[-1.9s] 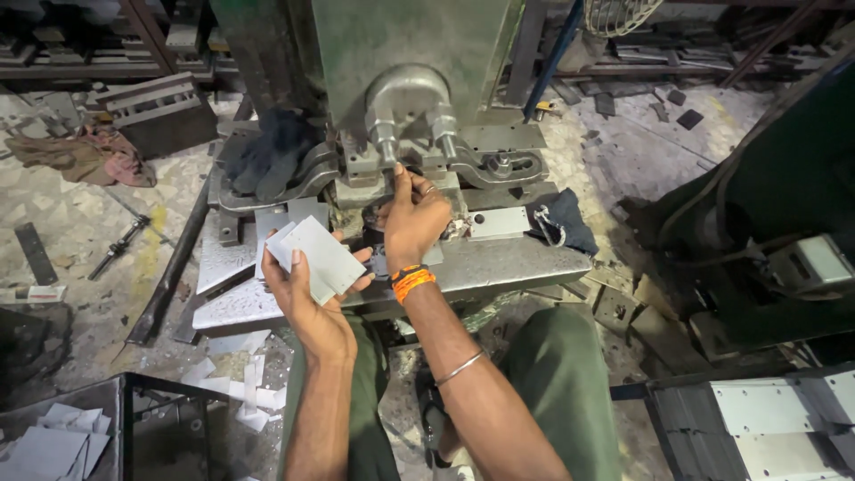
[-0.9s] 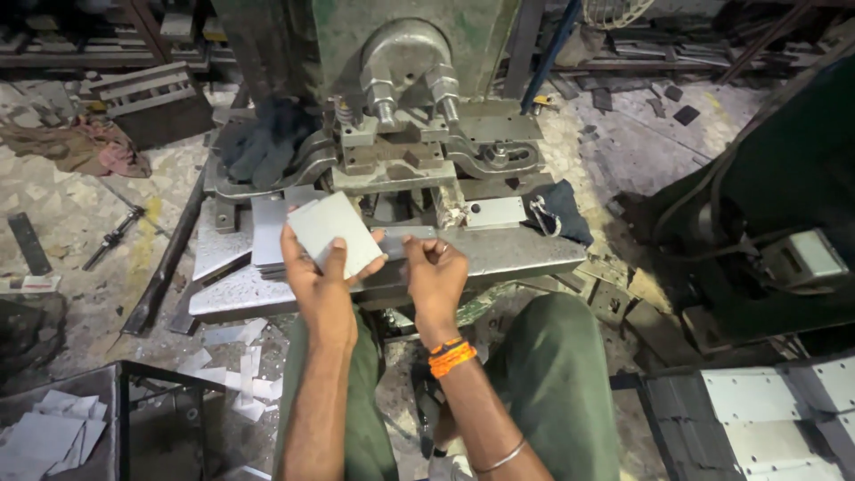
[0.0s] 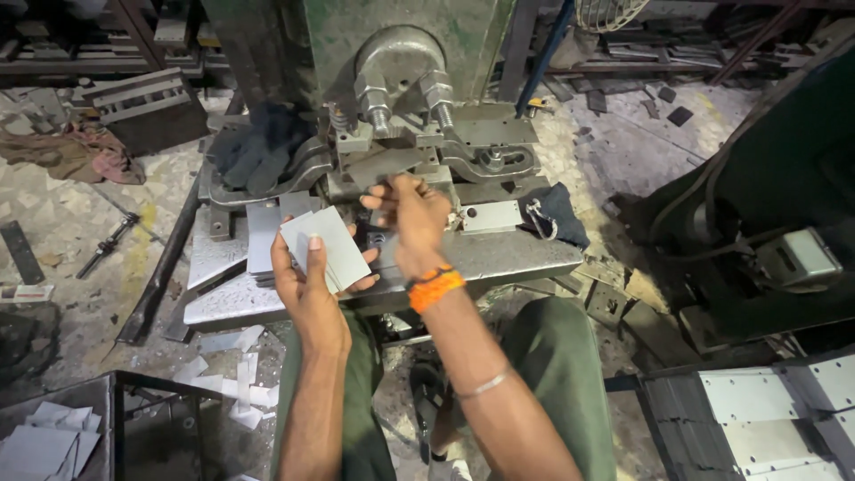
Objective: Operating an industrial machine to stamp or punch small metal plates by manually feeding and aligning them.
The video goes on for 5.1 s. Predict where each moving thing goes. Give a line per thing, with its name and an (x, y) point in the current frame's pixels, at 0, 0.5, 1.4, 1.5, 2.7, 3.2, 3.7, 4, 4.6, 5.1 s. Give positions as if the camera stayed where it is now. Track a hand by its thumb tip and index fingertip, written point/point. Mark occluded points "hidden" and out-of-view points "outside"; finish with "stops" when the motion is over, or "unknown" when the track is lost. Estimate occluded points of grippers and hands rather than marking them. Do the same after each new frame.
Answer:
rectangular grey metal plate: (386, 166) (394, 155) (389, 155) (390, 154) (398, 253) (398, 252) hidden hidden hidden hidden
rectangular grey metal plate: hidden hidden hidden hidden hidden (391, 196) (396, 155) (398, 154) (392, 155) (398, 201)
left hand: (314, 241)/(291, 214) (311, 241)/(288, 219) (302, 242)/(287, 224) (300, 242)/(283, 222) (343, 255)/(297, 225) (330, 244)/(302, 228) (330, 243)/(304, 225) (329, 244)/(302, 225) (332, 245)/(313, 226) (315, 254)/(292, 218)
right hand: (398, 175)/(389, 180) (393, 159)/(388, 165) (389, 160)/(380, 172) (389, 159)/(380, 172) (407, 241)/(406, 261) (405, 209)/(398, 213) (386, 158)/(384, 167) (395, 154)/(390, 164) (392, 160)/(388, 169) (393, 156)/(397, 166)

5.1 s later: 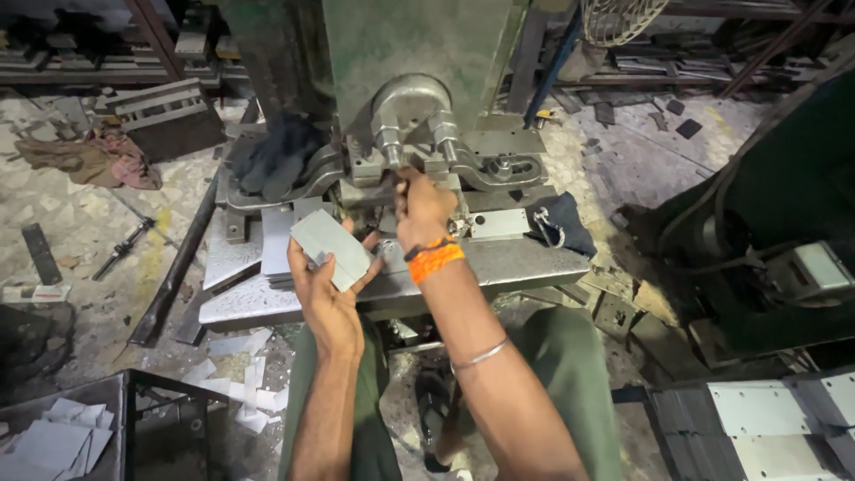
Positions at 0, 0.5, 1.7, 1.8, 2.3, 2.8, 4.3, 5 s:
bunch of grey metal plates: (330, 249) (334, 247) (319, 259) stops
rectangular grey metal plate: (407, 208) (412, 252) (402, 255) (402, 255) hidden hidden hidden hidden
rectangular grey metal plate: hidden hidden (395, 214) (396, 196) (405, 157) (406, 164) hidden (406, 176)
left hand: (328, 257)/(306, 222) (350, 255)/(307, 229) (354, 248)/(331, 239) (353, 247)/(328, 237) (351, 250)/(324, 239) (352, 249)/(324, 238) (330, 248)/(318, 235) (315, 250)/(311, 238)
right hand: (403, 164)/(407, 174) (413, 256)/(411, 266) (411, 224)/(404, 232) (418, 206)/(405, 213) (395, 167)/(395, 179) (400, 169)/(397, 176) (403, 167)/(395, 176) (403, 178)/(402, 190)

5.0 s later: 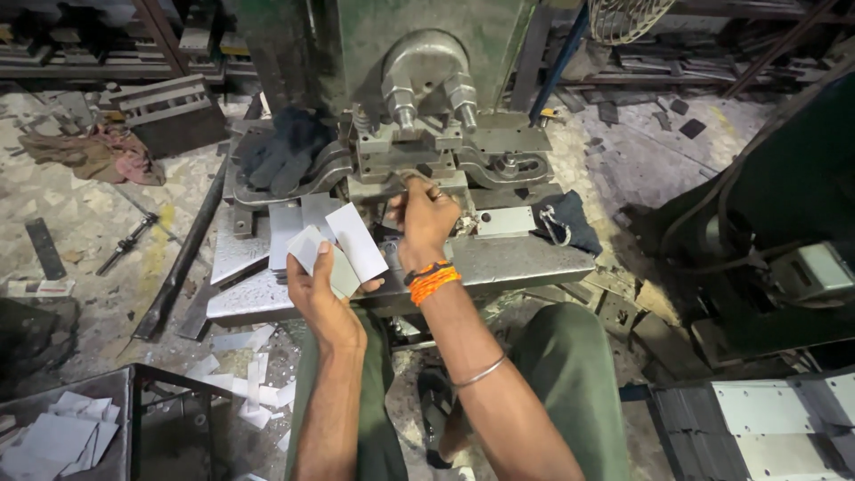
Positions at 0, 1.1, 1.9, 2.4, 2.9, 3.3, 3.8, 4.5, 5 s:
bunch of grey metal plates: (321, 261) (334, 252) (334, 261) (337, 262) (338, 259) (331, 246) (349, 243) (337, 260) (338, 259)
rectangular grey metal plate: (357, 242) (379, 257) (412, 161) (412, 162) (413, 192) (414, 217) (415, 247) (392, 252) (392, 252)
rectangular grey metal plate: hidden hidden hidden hidden hidden hidden hidden (402, 172) (411, 156)
left hand: (322, 247)/(317, 235) (367, 252)/(344, 240) (328, 245)/(336, 236) (330, 244)/(336, 237) (322, 245)/(334, 232) (327, 255)/(312, 216) (368, 252)/(348, 233) (320, 242)/(342, 243) (319, 244)/(341, 239)
right hand: (409, 176)/(408, 188) (401, 242)/(398, 256) (406, 165)/(402, 174) (412, 166)/(404, 177) (414, 164)/(405, 173) (411, 168)/(416, 180) (419, 252)/(418, 270) (415, 183)/(408, 183) (410, 160)/(405, 172)

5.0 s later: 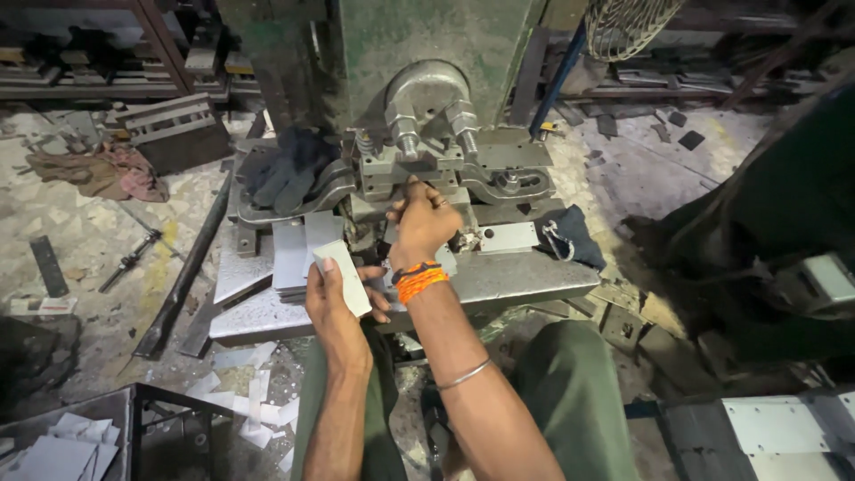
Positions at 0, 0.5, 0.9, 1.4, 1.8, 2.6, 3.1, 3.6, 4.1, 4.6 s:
bunch of grey metal plates: (343, 277) (342, 277) (337, 256) (341, 258) (352, 264) (351, 277) (352, 279) (349, 278) (344, 270) (349, 270)
rectangular grey metal plate: (415, 174) (411, 176) (411, 179) (417, 226) (422, 263) (396, 268) (396, 268) (396, 268) (396, 268) hidden
rectangular grey metal plate: hidden hidden hidden hidden hidden (416, 180) (413, 176) (412, 184) (411, 192) (416, 265)
left hand: (324, 262)/(346, 256) (320, 263)/(345, 254) (320, 267)/(325, 228) (338, 262)/(318, 227) (360, 263)/(343, 242) (333, 260)/(345, 251) (335, 261)/(343, 247) (322, 262)/(337, 247) (338, 272)/(331, 242) (355, 267)/(342, 247)
right hand: (414, 177)/(409, 189) (411, 182)/(404, 192) (412, 183)/(404, 190) (416, 184)/(416, 193) (427, 271)/(423, 282) (407, 185)/(402, 193) (412, 179)/(408, 193) (412, 179)/(408, 190) (418, 209)/(421, 217) (421, 262)/(419, 281)

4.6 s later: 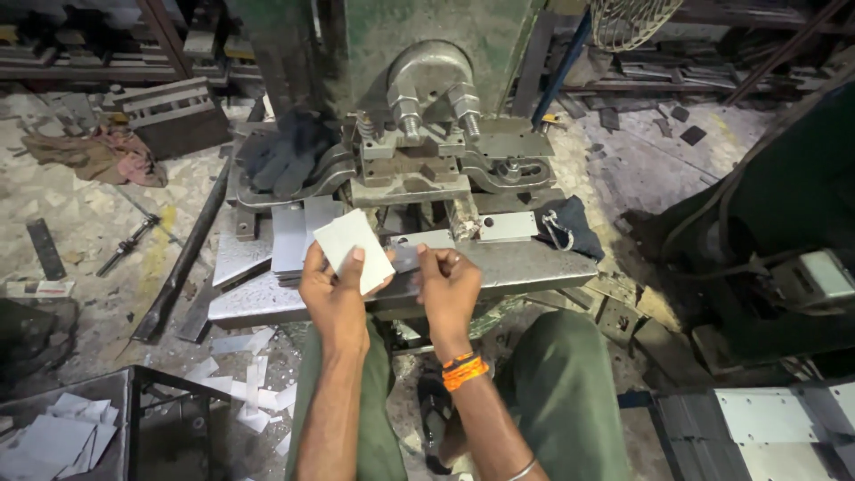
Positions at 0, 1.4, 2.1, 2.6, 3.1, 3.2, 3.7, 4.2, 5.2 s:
bunch of grey metal plates: (353, 251) (327, 252) (328, 258) (317, 256) (329, 252) (335, 254) (331, 254) (336, 265) (337, 268)
rectangular grey metal plate: (419, 247) (400, 253) (400, 253) (400, 253) hidden hidden hidden hidden hidden
rectangular grey metal plate: hidden (417, 162) (423, 166) (427, 170) (422, 251) (402, 255) stops
rectangular grey metal plate: hidden (357, 251) (362, 267) (352, 267) (365, 256) (375, 257) (383, 247) (418, 164) (417, 163)
left hand: (359, 248)/(346, 228) (346, 245)/(335, 236) (336, 248)/(340, 253) (323, 254)/(325, 248) (351, 250)/(339, 237) (356, 248)/(347, 240) (352, 245)/(346, 241) (326, 246)/(335, 243) (311, 249)/(335, 247)
right hand: (424, 245)/(421, 264) (415, 166)/(410, 182) (415, 167)/(408, 177) (421, 183)/(421, 192) (427, 252)/(426, 268) (413, 249)/(409, 260) (383, 265)/(380, 277) (403, 168)/(402, 175) (414, 167)/(405, 181)

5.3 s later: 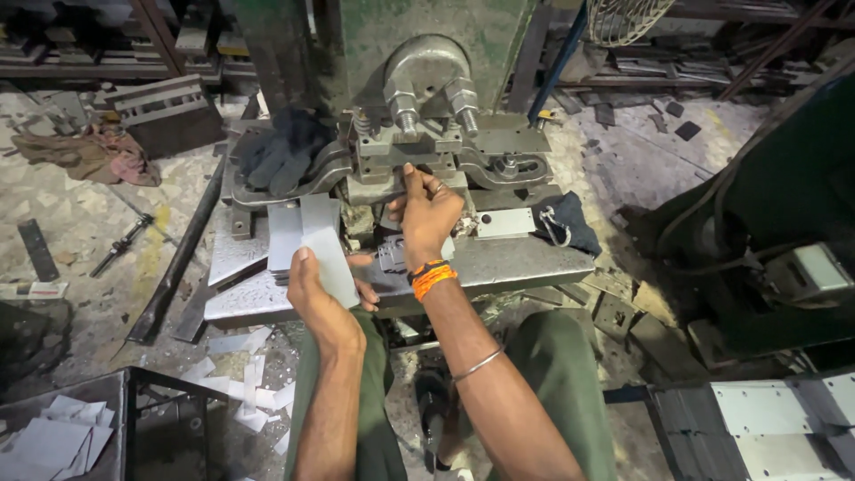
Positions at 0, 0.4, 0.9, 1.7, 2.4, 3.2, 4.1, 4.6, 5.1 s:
bunch of grey metal plates: (330, 269) (330, 269) (322, 262) (375, 243) (404, 244) (350, 236) stops
rectangular grey metal plate: (412, 160) (414, 167) (418, 176) (402, 251) stops
rectangular grey metal plate: hidden hidden hidden hidden (404, 243) (397, 183) (410, 161) (408, 161) hidden
left hand: (298, 253)/(331, 247) (296, 259)/(329, 249) (304, 264)/(308, 235) (393, 266)/(381, 229) (388, 262)/(390, 239) (355, 250)/(326, 232) (356, 251)/(332, 233) stops
right hand: (409, 166)/(401, 177) (409, 166)/(403, 175) (421, 195)/(417, 207) (406, 249)/(410, 237) (419, 243)/(417, 242) (413, 193)/(407, 196) (411, 168)/(404, 182) (406, 166)/(399, 177) (408, 169)/(400, 175)

